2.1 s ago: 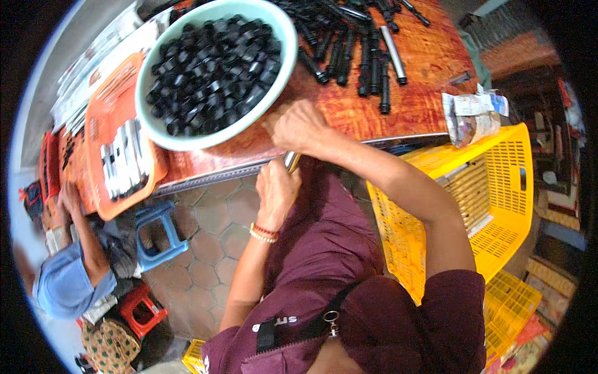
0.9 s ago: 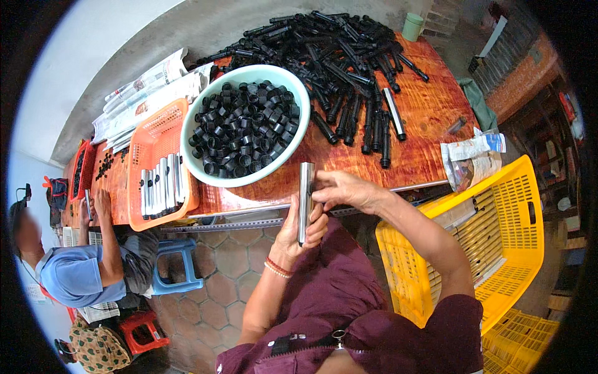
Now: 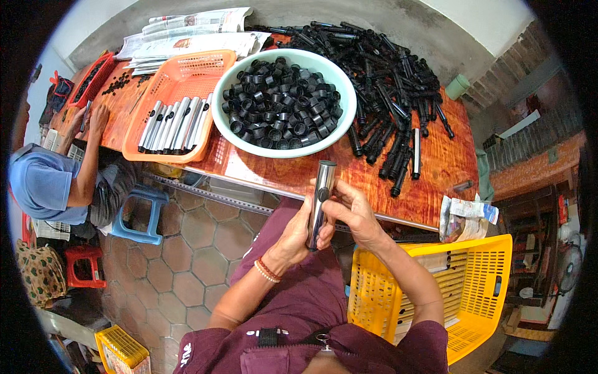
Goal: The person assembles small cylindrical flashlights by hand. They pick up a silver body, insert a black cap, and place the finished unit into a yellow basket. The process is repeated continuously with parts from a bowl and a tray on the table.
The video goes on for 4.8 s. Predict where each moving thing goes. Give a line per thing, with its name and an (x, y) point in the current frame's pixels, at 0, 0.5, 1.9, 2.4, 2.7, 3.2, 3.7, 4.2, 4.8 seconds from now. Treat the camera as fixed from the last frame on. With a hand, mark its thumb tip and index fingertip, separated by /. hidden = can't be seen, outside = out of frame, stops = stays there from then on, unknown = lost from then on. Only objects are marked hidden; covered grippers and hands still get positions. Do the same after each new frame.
silver flashlight body: (320, 204) (320, 207) (310, 201) (311, 201) (309, 203) (311, 200) (319, 206) (318, 216) (318, 214)
left hand: (305, 194)/(333, 210) (303, 198)/(330, 214) (293, 203)/(319, 212) (298, 205)/(319, 205) (301, 205)/(316, 207) (299, 200)/(320, 205) (303, 202)/(324, 223) (303, 203)/(326, 229) (302, 205)/(325, 229)
right hand: (324, 200)/(316, 187) (318, 207)/(322, 204) (315, 207)/(329, 186) (317, 205)/(323, 195) (318, 205)/(322, 197) (317, 203)/(323, 187) (321, 199)/(317, 195) stops

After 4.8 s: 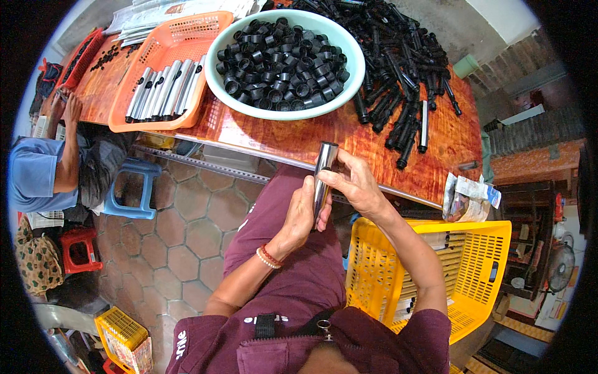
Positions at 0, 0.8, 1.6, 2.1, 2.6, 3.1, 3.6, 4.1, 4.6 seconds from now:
silver flashlight body: (321, 183) (310, 184) (311, 186) (312, 185) (333, 177) (363, 174) (361, 164) stops
small black oval switch button: hidden (306, 170) (307, 170) (308, 169) (330, 159) hidden hidden hidden hidden
left hand: (304, 174)/(328, 200) (299, 171)/(322, 184) (299, 167)/(320, 184) (299, 170)/(325, 187) (297, 174)/(312, 180) (318, 152)/(326, 149) (360, 136)/(371, 124) (360, 137)/(362, 130) (357, 146)/(366, 130)
right hand: (321, 176)/(319, 167) (324, 178)/(314, 166) (312, 186)/(305, 174) (315, 181)/(307, 178) (334, 169)/(326, 165) (360, 173)/(362, 168) (359, 169)/(364, 152) (369, 144)/(367, 142) (356, 158)/(358, 150)

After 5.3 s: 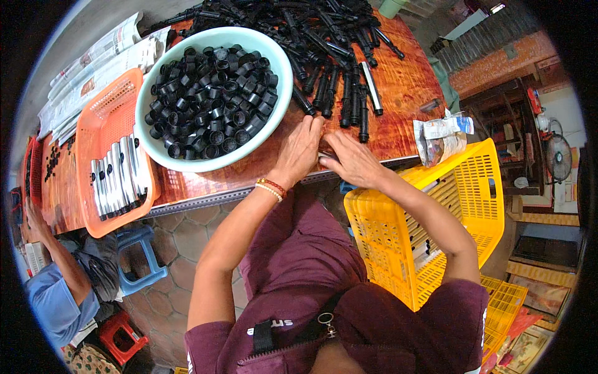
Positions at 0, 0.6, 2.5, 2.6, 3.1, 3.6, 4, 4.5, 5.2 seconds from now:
silver flashlight body: (325, 152) (345, 172) (334, 188) (333, 174) (348, 179) (335, 190) (330, 197) (322, 200) (327, 197)
left hand: (315, 137)/(320, 121) (289, 136)/(292, 130) (356, 153)/(343, 158) (354, 138)/(340, 148) (313, 159)/(314, 150) (330, 186)/(330, 166) (326, 193)/(324, 172) (317, 192)/(316, 175) (326, 191)/(325, 175)
right hand: (326, 157)/(328, 139) (351, 167)/(338, 165) (325, 192)/(342, 168) (328, 182)/(343, 158) (358, 171)/(340, 165) (345, 185)/(326, 191) (341, 190)/(325, 203) (334, 190)/(322, 210) (333, 191)/(318, 208)

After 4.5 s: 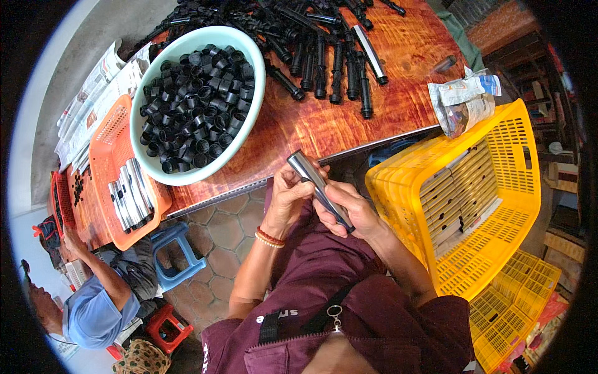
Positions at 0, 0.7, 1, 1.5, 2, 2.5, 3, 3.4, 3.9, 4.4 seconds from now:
silver flashlight body: (320, 192) (327, 188) (325, 191) (319, 189) (316, 190) (320, 192) (319, 196) (317, 197) (317, 201) (306, 210)
small black oval switch button: (305, 180) (320, 179) (320, 182) (315, 185) (310, 187) (315, 186) (316, 185) (323, 185) (334, 186) (328, 193)
left hand: (312, 185)/(314, 164) (320, 184)/(324, 162) (322, 187)/(322, 166) (309, 184)/(320, 159) (322, 193)/(316, 163) (319, 191)/(318, 160) (303, 178)/(317, 165) (313, 183)/(313, 170) (304, 178)/(318, 169) (290, 179)/(322, 176)
right hand: (332, 180)/(322, 203) (336, 178)/(317, 201) (334, 179)/(320, 206) (331, 192)/(321, 206) (329, 191)/(319, 205) (337, 184)/(320, 211) (335, 185)/(310, 209) (324, 193)/(329, 177) (335, 193)/(332, 179) (331, 199)/(328, 185)

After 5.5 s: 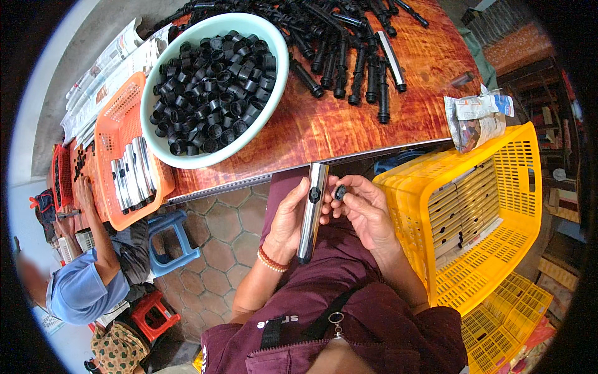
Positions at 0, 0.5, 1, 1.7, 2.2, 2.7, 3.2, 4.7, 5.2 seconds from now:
silver flashlight body: (312, 212) (313, 210) (308, 203) (246, 192) (259, 195) (256, 205) (293, 195) (305, 210) (306, 214)
small black oval switch button: (340, 193) (338, 192) (326, 129) (318, 129) stops
small black oval switch button: hidden hidden hidden hidden hidden hidden (261, 204) (295, 211) (308, 223)
left hand: (299, 175)/(332, 179) (301, 176)/(330, 177) (295, 174)/(322, 171) (145, 223)/(136, 205) (120, 179)/(117, 173) (105, 197)/(106, 195) (260, 207)/(257, 200) (294, 214)/(290, 192) (303, 225)/(295, 202)
right hand: (348, 196)/(340, 182) (346, 194)/(339, 183) (332, 131)/(329, 120) (252, 223)/(246, 205) (262, 220)/(263, 207) (264, 228)/(261, 217) (295, 221)/(294, 200) (311, 234)/(315, 205) (311, 232)/(309, 220)

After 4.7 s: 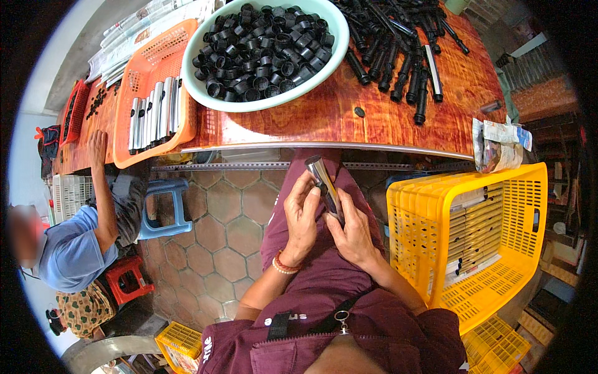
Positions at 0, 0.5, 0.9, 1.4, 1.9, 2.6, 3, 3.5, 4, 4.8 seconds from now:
silver flashlight body: (327, 190) (330, 191) (329, 192) (332, 200) (337, 201) (339, 201) (339, 204) (335, 194) (328, 130) (337, 127)
small black oval switch button: (318, 188) (330, 201) (332, 203) (331, 207) hidden hidden hidden hidden hidden hidden
left hand: (316, 189)/(316, 168) (326, 201)/(320, 176) (329, 206)/(322, 178) (333, 211)/(332, 184) (339, 209)/(338, 186) (338, 210)/(337, 186) (335, 211)/(334, 189) (334, 201)/(332, 183) (319, 138)/(324, 117) (324, 135)/(326, 122)
right hand: (327, 216)/(337, 188) (333, 209)/(331, 199) (334, 209)/(331, 196) (334, 214)/(340, 198) (340, 213)/(347, 198) (340, 213)/(343, 200) (340, 215)/(343, 201) (338, 204)/(341, 192) (335, 139)/(337, 117) (344, 138)/(339, 116)

